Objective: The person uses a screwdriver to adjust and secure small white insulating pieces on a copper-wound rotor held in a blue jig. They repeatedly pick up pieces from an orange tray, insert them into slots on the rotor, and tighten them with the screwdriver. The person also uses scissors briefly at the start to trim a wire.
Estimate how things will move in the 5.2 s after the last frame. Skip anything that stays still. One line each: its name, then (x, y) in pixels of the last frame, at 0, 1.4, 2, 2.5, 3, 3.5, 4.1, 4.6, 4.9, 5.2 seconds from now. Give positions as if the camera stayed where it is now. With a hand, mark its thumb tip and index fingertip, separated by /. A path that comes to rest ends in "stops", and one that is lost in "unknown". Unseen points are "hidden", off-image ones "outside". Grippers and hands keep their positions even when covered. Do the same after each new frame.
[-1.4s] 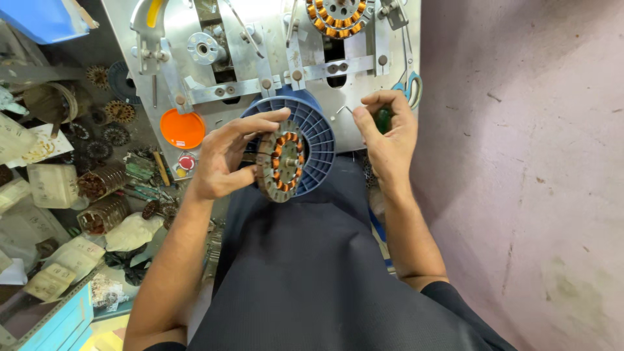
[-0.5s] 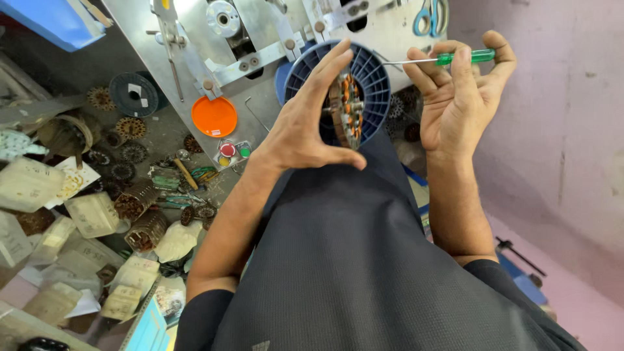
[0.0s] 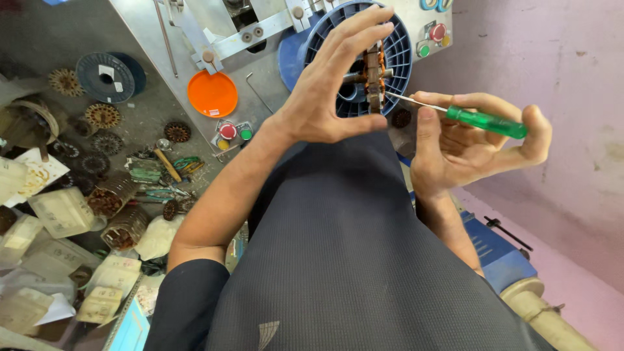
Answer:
copper-wound rotor with shaft: (375, 78) (373, 100) (370, 80) (370, 80) (370, 80) (370, 80) (370, 80) (361, 94) (364, 91) (365, 97)
green-handled screwdriver: (466, 117) (453, 54) (492, 111) (477, 114) (454, 128) (434, 139) (418, 129) (417, 120) (410, 128) (400, 126)
small white insulating piece: hidden hidden hidden hidden hidden (388, 135) (372, 129) (376, 100) (373, 99) (371, 98)
left hand: (380, 119)/(383, 37) (368, 98)/(382, 73) (219, 109)/(206, 111) (217, 120)/(207, 125) (340, 135)/(334, 124) (377, 143)/(380, 139) (369, 134)/(363, 126) (336, 109)/(353, 74) (356, 113)/(379, 78) (352, 117)/(365, 87)
right hand: (429, 105)/(523, 115) (420, 71)/(479, 30) (448, 90)/(537, 92) (459, 104)/(510, 79) (365, 137)/(369, 134) (388, 130)/(399, 126) (379, 127)/(381, 117) (380, 105)/(387, 95) (380, 104)/(388, 99) (376, 100)/(384, 99)

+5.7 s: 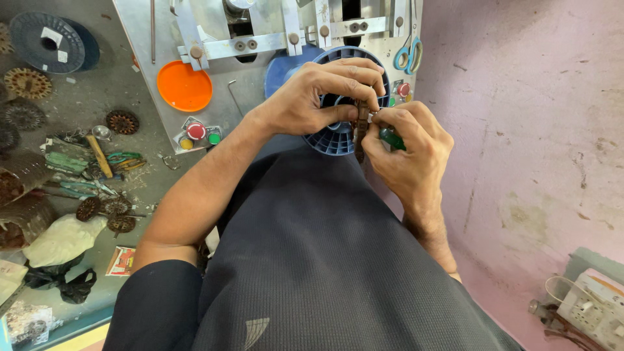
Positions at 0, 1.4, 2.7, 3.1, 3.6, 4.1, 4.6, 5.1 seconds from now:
copper-wound rotor with shaft: (362, 121) (368, 111) (369, 114) (367, 115) (367, 117) (368, 118) (368, 107) (368, 107)
green-handled screwdriver: (392, 138) (413, 109) (420, 141) (415, 152) (448, 119) (428, 104) (478, 121) (473, 128)
left hand: (359, 124)/(373, 110) (364, 160)/(387, 62) (366, 120)/(380, 97) (363, 120)/(376, 99) (360, 116)/(380, 97) (362, 117)/(381, 97) (233, 38)/(233, 35) (225, 26)/(225, 26)
right hand: (375, 121)/(378, 113) (397, 117)/(418, 79) (395, 133)/(439, 151) (393, 133)/(431, 151) (416, 111)/(476, 115) (398, 103)/(452, 90) (449, 107)/(516, 114) (445, 115)/(514, 104)

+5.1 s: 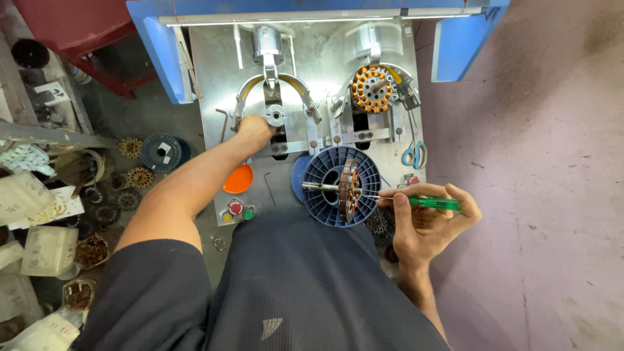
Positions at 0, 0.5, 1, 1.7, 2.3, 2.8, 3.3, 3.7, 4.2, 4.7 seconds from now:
green-handled screwdriver: (421, 202) (429, 209) (414, 202) (410, 208) (416, 210) (428, 210) (431, 217) (482, 239) (508, 214) (491, 221)
small hex key: (269, 187) (269, 187) (273, 177) (286, 180) (287, 178) (278, 186) stops
left hand: (265, 132)/(265, 131) (236, 145)/(242, 141) (279, 185)/(264, 155) (295, 180)/(264, 151) (299, 174)/(267, 146) (250, 166)/(231, 148) (256, 132)/(247, 134) (246, 119)/(238, 117) (285, 153)/(281, 146) (288, 192)/(279, 182)
right hand: (400, 191)/(447, 183) (409, 196)/(453, 199) (395, 195)/(435, 191) (392, 198)/(430, 196) (399, 201)/(438, 199) (408, 198)/(447, 198) (413, 205)/(453, 206) (489, 234)/(508, 235) (499, 205)/(498, 201) (478, 215)/(483, 217)

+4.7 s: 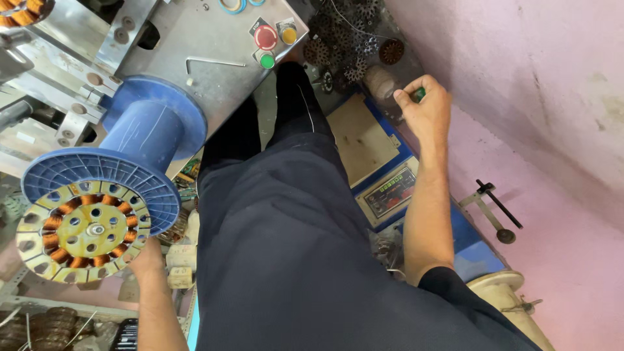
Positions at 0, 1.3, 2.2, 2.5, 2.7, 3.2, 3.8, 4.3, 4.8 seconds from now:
green-handled screwdriver: (418, 95) (167, 90) (145, 65) (138, 57) hidden hidden hidden (278, 82) hidden
copper-wound rotor with shaft: (19, 10) (19, 10) (96, 20) (93, 23) (73, 35) (22, 35) (40, 5) hidden hidden
left hand: (141, 218)/(125, 209) (154, 252)/(150, 252) (193, 251)/(190, 252) (189, 253)/(186, 253) (168, 258)/(165, 257) (109, 277)/(106, 276) outside (280, 134)/(257, 118) unknown
right hand: (397, 91)/(406, 92) (125, 102)/(138, 15) (91, 68)/(102, 7) (79, 60)/(94, 1) (66, 59)/(76, 12) (42, 67)/(49, 64) (50, 47)/(47, 34) (268, 100)/(238, 72) unknown

